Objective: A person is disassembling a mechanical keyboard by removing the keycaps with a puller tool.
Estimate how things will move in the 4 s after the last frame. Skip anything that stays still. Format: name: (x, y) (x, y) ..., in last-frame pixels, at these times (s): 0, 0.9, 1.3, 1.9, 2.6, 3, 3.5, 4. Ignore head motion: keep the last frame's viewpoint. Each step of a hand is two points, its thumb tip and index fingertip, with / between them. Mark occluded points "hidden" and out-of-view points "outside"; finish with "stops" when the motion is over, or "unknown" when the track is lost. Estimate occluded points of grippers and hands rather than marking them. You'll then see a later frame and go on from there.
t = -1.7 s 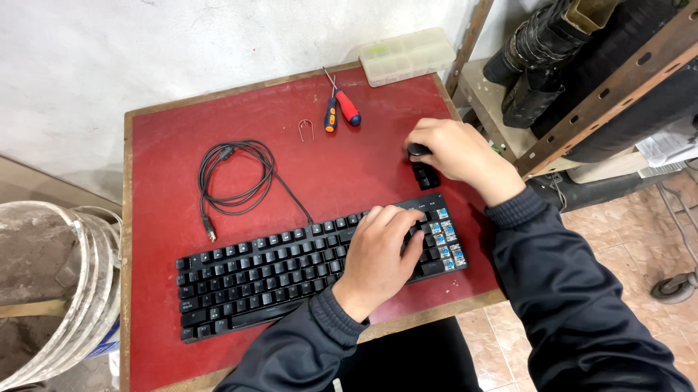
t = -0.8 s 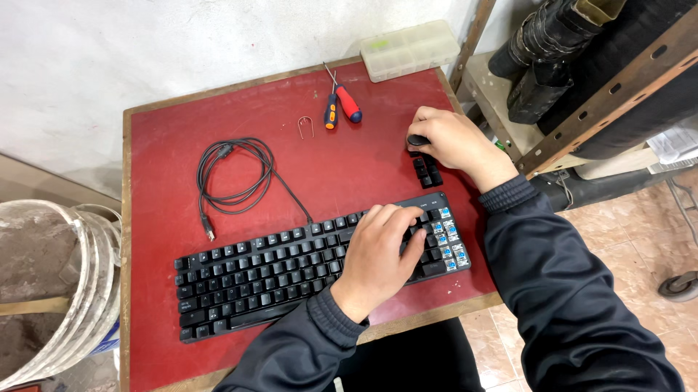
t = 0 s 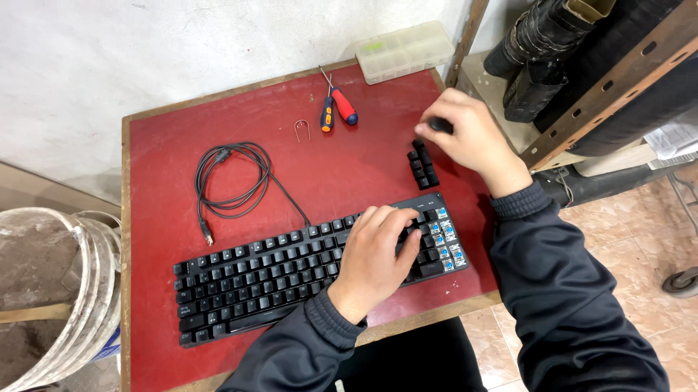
black-handled wire keycap puller: (438, 125) (469, 195) (479, 176) (529, 178) (453, 192) (443, 234) (450, 231) (449, 231)
small black keycap: (430, 215) (430, 215) (434, 208) (438, 193) (436, 196) (421, 218) (414, 217) (413, 216)
right hand: (420, 133)/(422, 126) (458, 183)/(444, 195) (471, 167)/(459, 180) (530, 152)/(500, 172) (438, 192)/(439, 183) (421, 218)/(426, 215) (418, 216)/(422, 210) (421, 213)/(416, 212)

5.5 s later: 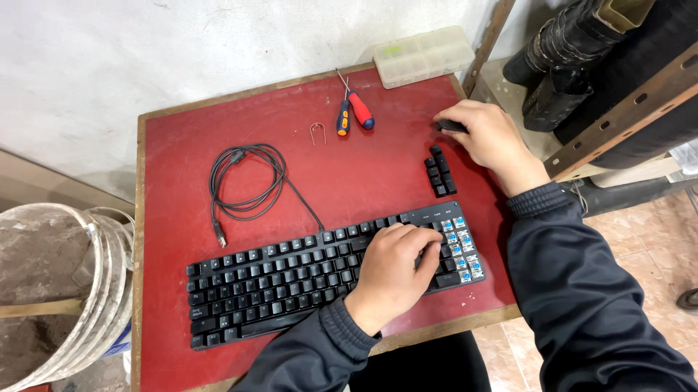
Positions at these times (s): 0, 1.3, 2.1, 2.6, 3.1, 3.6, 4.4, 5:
black-handled wire keycap puller: (450, 126) (430, 140) (434, 143) (510, 111) (520, 265) (498, 270) (495, 268) (487, 272)
left hand: (433, 241)/(440, 239) (429, 239)/(436, 238) (427, 239)/(435, 236) (420, 238)/(428, 234) (411, 234)/(423, 227) (407, 226)/(419, 221) (410, 228)/(422, 223) (413, 229)/(423, 224)
right hand: (442, 130)/(435, 119) (422, 141)/(422, 140) (425, 146)/(424, 145) (491, 114)/(471, 118) (527, 242)/(519, 253) (507, 253)/(497, 257) (507, 250)/(494, 258) (477, 261)/(471, 261)

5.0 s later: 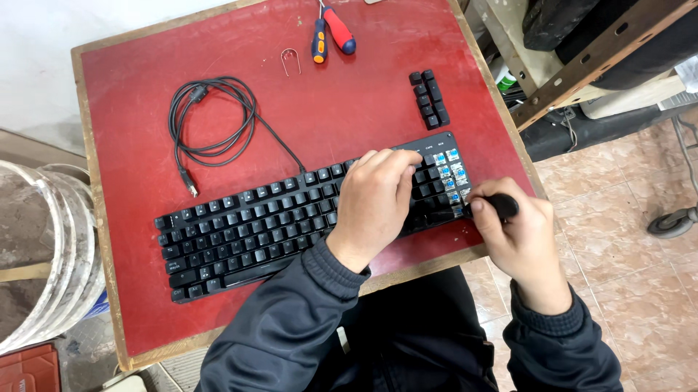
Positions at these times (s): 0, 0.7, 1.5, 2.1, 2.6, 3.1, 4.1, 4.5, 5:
black-handled wire keycap puller: (486, 207) (490, 198) (494, 179) (521, 166) (533, 171) (517, 183) (514, 189) (518, 189) (505, 195)
wide black keycap: (442, 216) (440, 214) (441, 193) (432, 180) (421, 171) (407, 127) (412, 132) stops
left hand: (407, 166)/(418, 161) (442, 231)/(437, 206) (440, 202)/(437, 189) (437, 187)/(439, 170) (413, 162)/(424, 151) (405, 128)/(409, 123) (405, 133)/(403, 132) (410, 131)/(405, 124) (399, 156)/(408, 149)
right hand: (476, 197)/(470, 197) (496, 181)/(485, 189) (498, 158)/(487, 167) (544, 141)/(525, 154) (559, 148)/(541, 157) (533, 163)/(522, 172) (529, 169)/(514, 175) (536, 169)/(519, 174) (529, 174)/(505, 182)

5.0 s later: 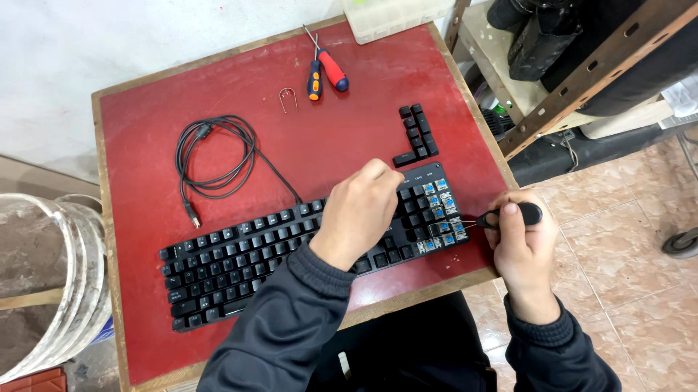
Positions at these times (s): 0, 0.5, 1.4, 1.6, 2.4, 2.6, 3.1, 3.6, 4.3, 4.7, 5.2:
black-handled wire keycap puller: (493, 219) (446, 230) (479, 209) (478, 211) (503, 221) (497, 228) (485, 239) (516, 199) stops
small black keycap: (433, 230) (433, 230) (433, 230) (433, 225) (436, 215) (431, 211) (425, 200) (384, 168) (399, 145) stops
left hand: (389, 182)/(397, 176) (398, 192)/(404, 194) (434, 242)/(429, 218) (433, 233)/(429, 220) (435, 222)/(439, 210) (436, 223)/(437, 211) (418, 208)/(435, 197) (378, 167)/(390, 156) (391, 139)/(398, 133) (396, 143)/(399, 143) (397, 142)/(399, 145)
right hand: (515, 199)/(493, 207) (436, 221)/(434, 214) (468, 198)/(456, 204) (469, 200)/(457, 205) (525, 207)/(510, 208) (521, 220)/(507, 216) (479, 240)/(474, 231) (537, 195)/(526, 188) stops

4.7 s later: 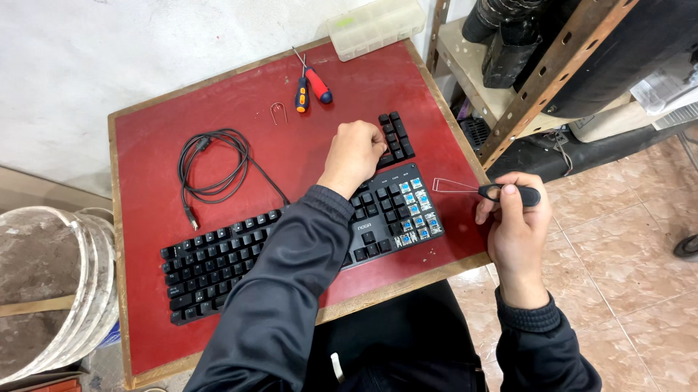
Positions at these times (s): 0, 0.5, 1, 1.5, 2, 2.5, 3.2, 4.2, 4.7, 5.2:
black-handled wire keycap puller: (492, 192) (493, 193) (489, 198) (450, 189) (426, 198) (441, 179) (447, 179) (419, 226) (426, 202) (424, 197)
small black keycap: (404, 212) (404, 212) (404, 212) (404, 212) (404, 212) (404, 212) (407, 207) (387, 177) (387, 173) (389, 182)
left hand: (379, 146)/(383, 147) (380, 145)/(382, 148) (370, 173)/(378, 164) (370, 177)/(375, 173) (384, 186)/(380, 188) (388, 188)/(386, 189) (406, 212)/(403, 202) (384, 186)/(391, 169) (384, 183)/(391, 168) (384, 190)/(396, 180)
right hand: (510, 184)/(501, 179) (512, 185)/(501, 179) (509, 182)/(495, 183) (451, 171)/(440, 181) (418, 189)/(417, 192) (436, 167)/(425, 177) (449, 159)/(435, 175) (406, 219)/(407, 211) (419, 201)/(413, 191) (427, 192)/(416, 187)

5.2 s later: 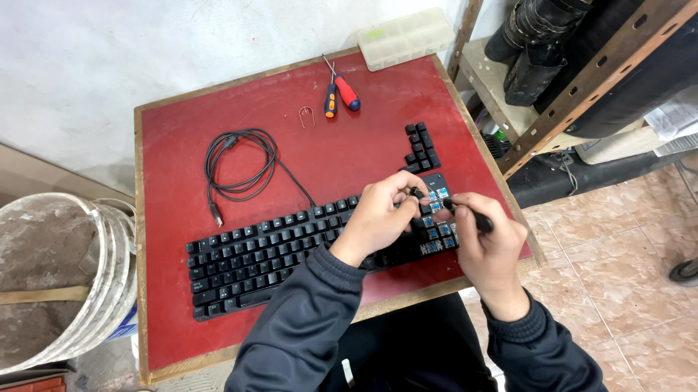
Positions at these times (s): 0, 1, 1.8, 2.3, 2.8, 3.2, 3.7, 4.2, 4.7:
black-handled wire keycap puller: (458, 209) (509, 208) (498, 214) (499, 218) (499, 217) (499, 217) (504, 215) (499, 212) (461, 197)
small black keycap: (418, 193) (391, 175) (399, 152) (404, 155) stops
left hand: (413, 200)/(426, 191) (396, 176)/(395, 163) (393, 151)/(392, 155) (395, 150)/(396, 162) (396, 148)/(399, 161) (397, 148)/(398, 161) (382, 142)/(396, 140) (394, 194)/(390, 186) (404, 197)/(399, 192)
right hand: (461, 205)/(451, 199) (523, 199)/(509, 198) (511, 208)/(500, 206) (514, 213)/(502, 211) (514, 214)/(501, 211) (516, 213)/(501, 210) (523, 209)/(508, 208) (516, 200)/(504, 202) (457, 190)/(448, 191)

